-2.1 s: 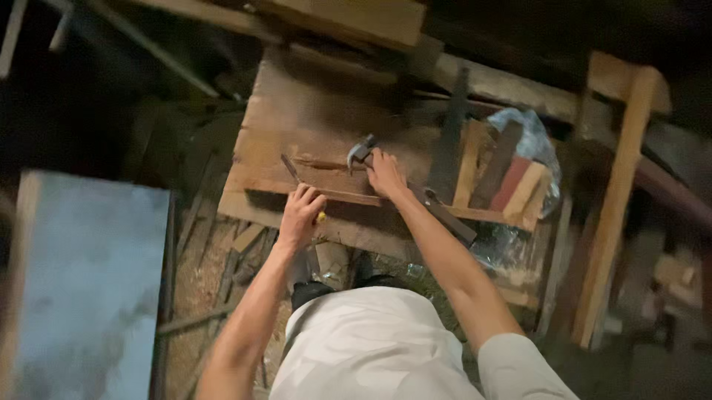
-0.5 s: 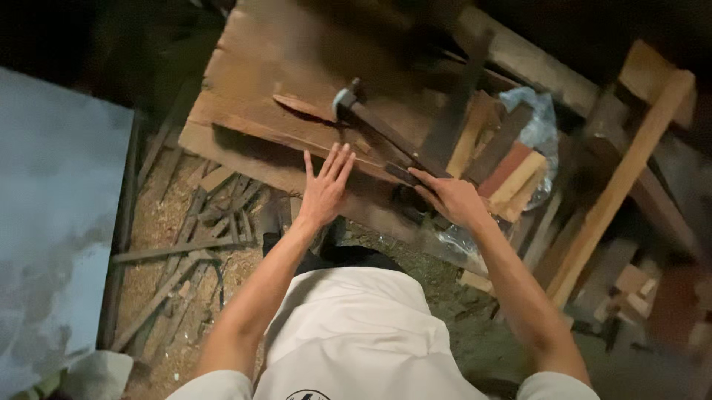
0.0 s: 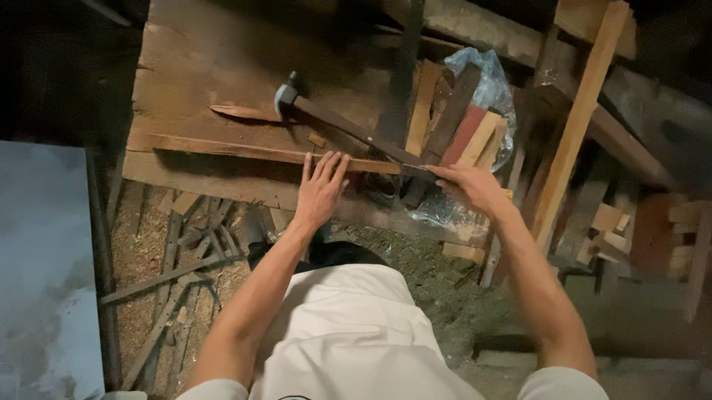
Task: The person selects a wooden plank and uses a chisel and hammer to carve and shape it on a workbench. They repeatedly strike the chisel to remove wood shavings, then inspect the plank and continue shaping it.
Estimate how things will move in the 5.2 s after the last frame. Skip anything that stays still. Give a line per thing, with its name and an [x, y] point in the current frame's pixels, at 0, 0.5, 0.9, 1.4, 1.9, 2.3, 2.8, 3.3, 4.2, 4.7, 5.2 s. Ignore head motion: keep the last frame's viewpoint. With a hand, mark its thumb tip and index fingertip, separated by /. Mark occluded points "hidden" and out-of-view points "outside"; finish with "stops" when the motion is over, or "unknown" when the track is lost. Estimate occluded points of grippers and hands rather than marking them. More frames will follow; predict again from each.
long narrow wooden plank: [309, 159] [254, 152] [231, 148] [214, 148] [202, 142] [198, 139] [201, 140] [199, 141] [190, 139] [190, 142] [189, 146]
flat chisel with yellow handle: [455, 182] [447, 184] [384, 176] [353, 203] [392, 226] [402, 231] [401, 229] [404, 225] [398, 223] [397, 224] [380, 218]
left hand: [345, 181]/[346, 154] [286, 175]/[301, 153] [263, 168]/[275, 150] [289, 202]/[298, 176] [313, 195]/[302, 177] [330, 196]/[301, 163] [329, 196]/[300, 160] [330, 194]/[301, 160] [327, 194]/[300, 162] stops
right hand: [439, 182]/[427, 163] [427, 186]/[421, 165] [371, 195]/[380, 165] [346, 211]/[355, 195] [374, 221]/[378, 198] [384, 229]/[382, 208] [382, 228]/[379, 207] [384, 224]/[381, 204] [377, 222]/[375, 201] [376, 222]/[374, 201] [363, 218]/[359, 196]

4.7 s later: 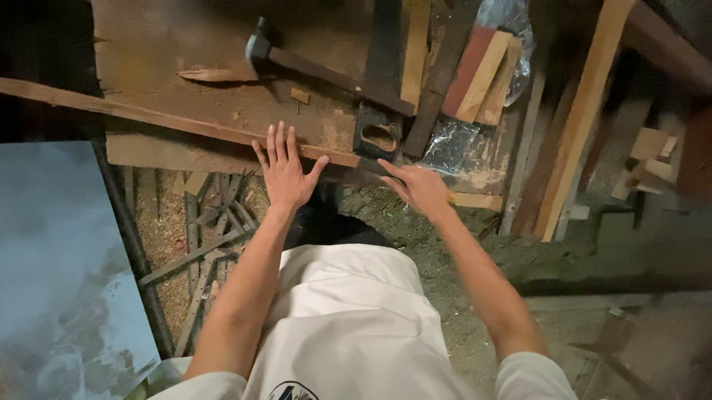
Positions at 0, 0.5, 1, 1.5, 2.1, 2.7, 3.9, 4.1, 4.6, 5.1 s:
flat chisel with yellow handle: [406, 180] [387, 176] [388, 171] [376, 171] [361, 167] [367, 171] [360, 165] [349, 163] [378, 175] [343, 169]
left hand: [327, 158]/[290, 127] [325, 160]/[289, 130] [314, 159]/[287, 129] [297, 159]/[293, 143] [297, 163]/[297, 146] [299, 168]/[294, 139] [284, 157]/[286, 141] [282, 158]/[286, 142] [282, 161]/[286, 145] [264, 162]/[265, 134]
right hand: [383, 181]/[377, 158] [368, 178]/[361, 155] [361, 176]/[355, 153] [352, 174]/[346, 153] [339, 173]/[334, 153] [342, 175]/[340, 155] [331, 169]/[325, 147] [328, 171]/[321, 150] [351, 180]/[347, 158] [319, 171]/[312, 151]

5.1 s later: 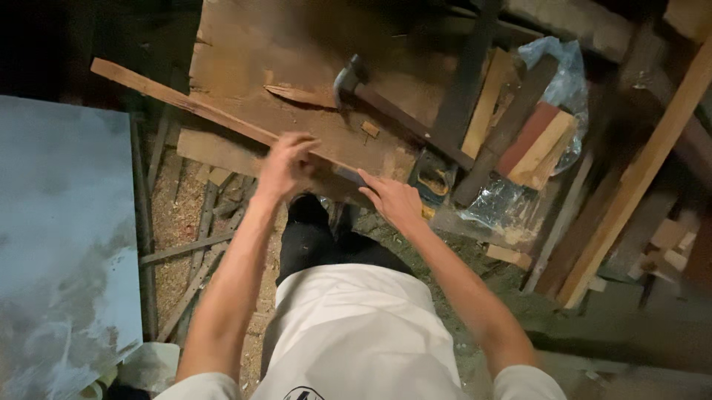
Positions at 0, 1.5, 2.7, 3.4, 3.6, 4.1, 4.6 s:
long narrow wooden plank: [231, 122] [214, 117] [208, 118] [211, 120] [213, 121] [209, 120] [206, 121]
flat chisel with yellow handle: [385, 191] [374, 186] [366, 185] [367, 187] [359, 182] stops
left hand: [311, 168]/[319, 143] [288, 160]/[292, 145] [289, 162]/[293, 147] [290, 162]/[294, 146] [291, 161]/[295, 148] [289, 163]/[292, 148] [284, 167]/[291, 148]
right hand: [361, 188]/[358, 168] [348, 184]/[340, 160] [335, 181]/[328, 158] [333, 180]/[325, 158] [325, 178]/[318, 154] [325, 178]/[316, 154] [320, 175]/[311, 151]

